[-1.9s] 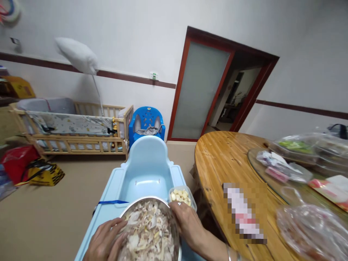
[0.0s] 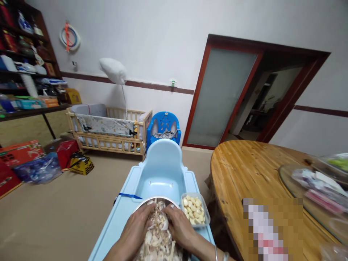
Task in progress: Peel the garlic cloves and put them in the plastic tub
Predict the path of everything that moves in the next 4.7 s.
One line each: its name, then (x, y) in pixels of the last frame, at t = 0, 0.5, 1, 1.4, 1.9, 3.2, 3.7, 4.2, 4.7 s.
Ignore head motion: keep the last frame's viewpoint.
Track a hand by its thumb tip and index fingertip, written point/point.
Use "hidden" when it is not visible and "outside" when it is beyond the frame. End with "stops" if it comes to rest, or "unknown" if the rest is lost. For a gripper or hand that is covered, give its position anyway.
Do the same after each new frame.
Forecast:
left hand: (148, 220)/(157, 205) (159, 220)/(160, 223) (154, 212)/(155, 219) (151, 208)/(151, 215) (149, 208)/(150, 210) (162, 220)/(168, 218) (160, 223)/(167, 213) (164, 220)/(168, 210) (165, 213)/(171, 210)
right hand: (169, 222)/(161, 216) (167, 221)/(161, 208) (166, 226)/(160, 207) (167, 225)/(161, 209) (168, 223)/(161, 205) (168, 205)/(167, 218) (166, 219)/(160, 211) (166, 219)/(162, 214) (169, 210)/(162, 210)

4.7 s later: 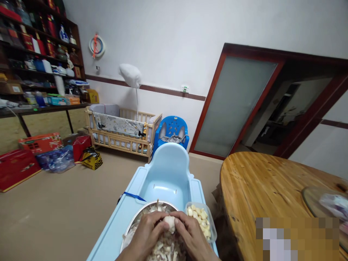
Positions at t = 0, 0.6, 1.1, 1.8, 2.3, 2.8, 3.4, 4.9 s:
white garlic bulb: (170, 223) (169, 227) (169, 228) (167, 227) (166, 231) (166, 231) (162, 235) (163, 231)
left hand: (169, 220)/(175, 217) (167, 229)/(175, 216) (164, 231)/(175, 218) (158, 236)/(170, 220) (162, 238)/(171, 224) (163, 236)/(173, 223) (163, 241)/(169, 232) (161, 236)/(166, 227)
right hand: (174, 217)/(166, 216) (171, 231)/(167, 223) (167, 233)/(166, 223) (171, 234)/(163, 222) (165, 239)/(162, 224) (167, 234)/(162, 227) (165, 241)/(163, 236) (175, 225)/(169, 230)

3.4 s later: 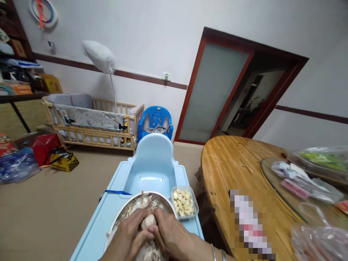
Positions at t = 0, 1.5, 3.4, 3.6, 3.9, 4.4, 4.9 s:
right hand: (153, 226)/(150, 222) (162, 210)/(156, 216) (155, 212)/(148, 213) (145, 217)/(139, 216) (134, 228)/(136, 225) (148, 232)/(143, 241) (161, 207)/(155, 211)

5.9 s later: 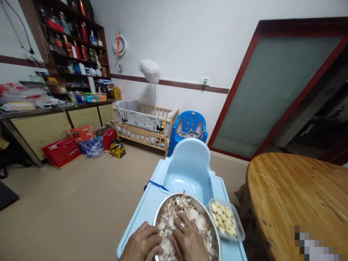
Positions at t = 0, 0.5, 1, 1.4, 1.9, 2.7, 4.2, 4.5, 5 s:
left hand: (161, 241)/(163, 243) (164, 230)/(163, 238) (162, 227)/(165, 233) (169, 213)/(173, 218) (190, 236)/(190, 211) (186, 221)/(192, 206) (189, 210)/(193, 212) (191, 211)/(196, 218) (188, 214)/(194, 217)
right hand: (173, 231)/(169, 236) (176, 238)/(170, 239) (179, 235)/(170, 229) (187, 232)/(178, 227) (198, 218)/(190, 215) (196, 219)/(191, 209) (194, 216)/(191, 210) (194, 218)/(191, 212) (193, 220)/(189, 212)

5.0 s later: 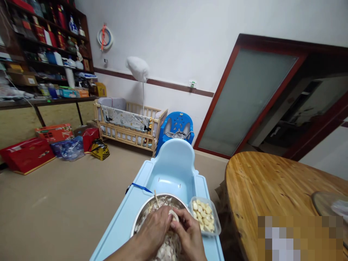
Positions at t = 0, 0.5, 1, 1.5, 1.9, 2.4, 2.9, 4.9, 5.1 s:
yellowish garlic clove: (173, 216) (172, 216) (168, 218) (168, 218) (172, 215) (172, 219) (168, 215) hidden (180, 229)
left hand: (168, 214)/(174, 216) (164, 208)/(168, 218) (163, 211)/(170, 214) (165, 210)/(171, 216) (165, 219)/(173, 211) (164, 225)/(174, 217) (167, 217)/(172, 222) (165, 222)/(176, 218) (166, 222)/(178, 216)
right hand: (172, 219)/(169, 212) (173, 222)/(174, 216) (175, 219)/(175, 210) (173, 219)/(170, 209) (176, 212)/(175, 217) (174, 214)/(177, 223) (170, 216)/(171, 223) unknown

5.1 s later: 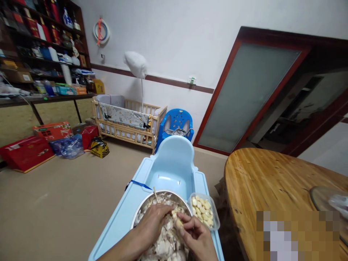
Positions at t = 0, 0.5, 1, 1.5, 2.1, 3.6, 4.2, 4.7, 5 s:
yellowish garlic clove: (179, 224) (172, 227) (178, 217) (175, 217) (175, 219) (175, 218) (179, 217) (176, 214) (173, 217)
left hand: (165, 218)/(177, 212) (164, 212)/(173, 215) (166, 212)/(171, 217) (170, 219)/(175, 222) (172, 221)/(174, 224) (169, 214)/(177, 212) (172, 216)/(172, 213) (172, 211)/(176, 219) (170, 213)/(173, 222)
right hand: (180, 228)/(184, 233) (175, 230)/(172, 227) (176, 220)/(174, 213) (176, 220)/(172, 207) (176, 223)/(172, 208) (173, 223)/(176, 224) (173, 217)/(173, 212) (174, 215)/(172, 211) (172, 218)/(168, 217)

